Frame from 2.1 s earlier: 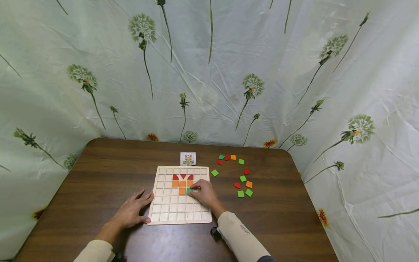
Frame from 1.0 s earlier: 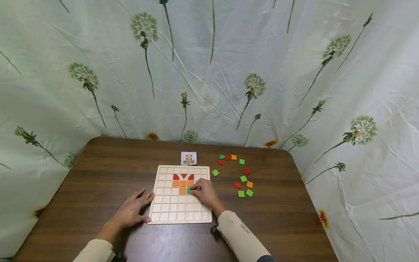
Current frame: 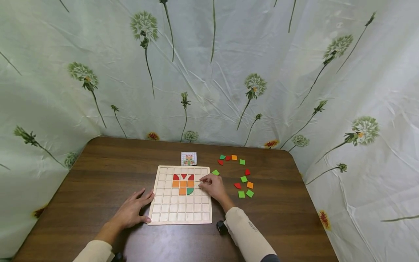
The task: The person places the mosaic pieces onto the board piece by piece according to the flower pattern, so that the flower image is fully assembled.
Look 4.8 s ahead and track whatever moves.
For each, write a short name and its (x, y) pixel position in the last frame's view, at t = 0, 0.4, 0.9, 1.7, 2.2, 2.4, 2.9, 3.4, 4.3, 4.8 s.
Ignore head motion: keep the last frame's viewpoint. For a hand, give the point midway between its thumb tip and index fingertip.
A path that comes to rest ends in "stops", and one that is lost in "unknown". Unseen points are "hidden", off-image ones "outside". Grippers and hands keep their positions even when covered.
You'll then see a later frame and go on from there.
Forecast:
teal quarter-circle tile: (223, 157) (223, 157) (223, 157) (221, 157) (222, 156) (221, 156) (217, 159) (208, 168) (187, 185) (177, 190)
right hand: (197, 184) (214, 165) (221, 157) (219, 157) (219, 158) (219, 157) (214, 160) (205, 169) (184, 187) (174, 191)

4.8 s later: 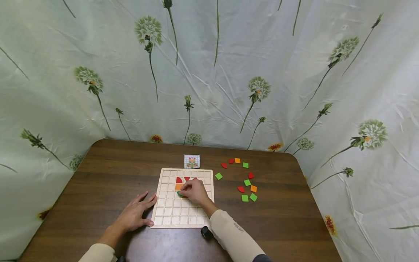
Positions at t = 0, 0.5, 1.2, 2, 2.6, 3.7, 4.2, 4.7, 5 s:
right hand: (177, 194) (175, 194) (175, 195) (176, 195) (177, 196) (177, 196) (182, 191) (201, 181) (214, 177)

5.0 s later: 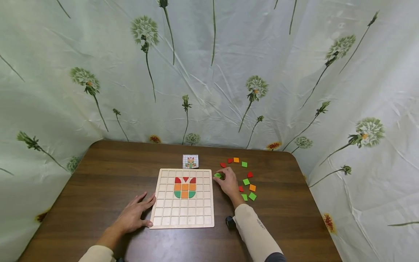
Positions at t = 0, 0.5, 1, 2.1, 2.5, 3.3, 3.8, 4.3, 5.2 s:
light green square tile: (217, 175) (217, 175) (218, 175) (218, 176) (219, 176) (218, 177) (211, 182) (195, 195) (185, 203)
right hand: (213, 177) (216, 176) (215, 177) (217, 178) (217, 178) (218, 179) (210, 184) (193, 196) (183, 203)

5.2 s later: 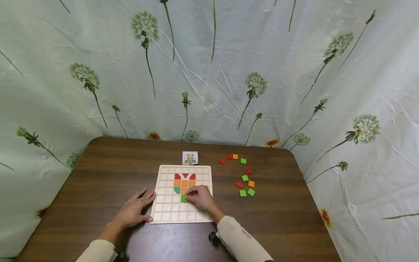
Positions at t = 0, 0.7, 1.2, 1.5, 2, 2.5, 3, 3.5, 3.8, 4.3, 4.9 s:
light green square tile: (243, 193) (243, 193) (243, 193) (243, 193) (243, 193) (243, 193) (243, 193) (243, 193) (243, 193) (239, 192) (215, 195)
right hand: (182, 198) (182, 198) (182, 199) (182, 199) (187, 198) (222, 190) (240, 193) (241, 195) (241, 195) (237, 195) (213, 196)

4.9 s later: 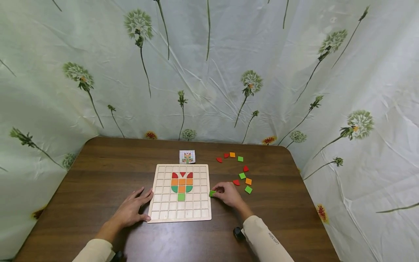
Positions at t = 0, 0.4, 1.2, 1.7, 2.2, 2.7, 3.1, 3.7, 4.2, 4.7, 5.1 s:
light green square tile: (213, 193) (196, 195) (182, 203) stops
right hand: (210, 194) (195, 197) (179, 204) (178, 206) (178, 206) (186, 201) (214, 192) (244, 190) (247, 191) (247, 192) (244, 193)

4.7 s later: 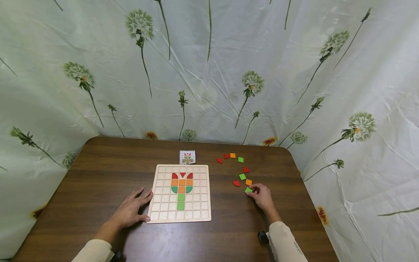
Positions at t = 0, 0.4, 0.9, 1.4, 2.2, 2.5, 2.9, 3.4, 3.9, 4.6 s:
light green square tile: (248, 190) (246, 192) (236, 192) (215, 194) (188, 203) (183, 208) (181, 213) stops
right hand: (247, 193) (244, 194) (234, 195) (213, 196) (186, 204) (181, 209) (178, 214) stops

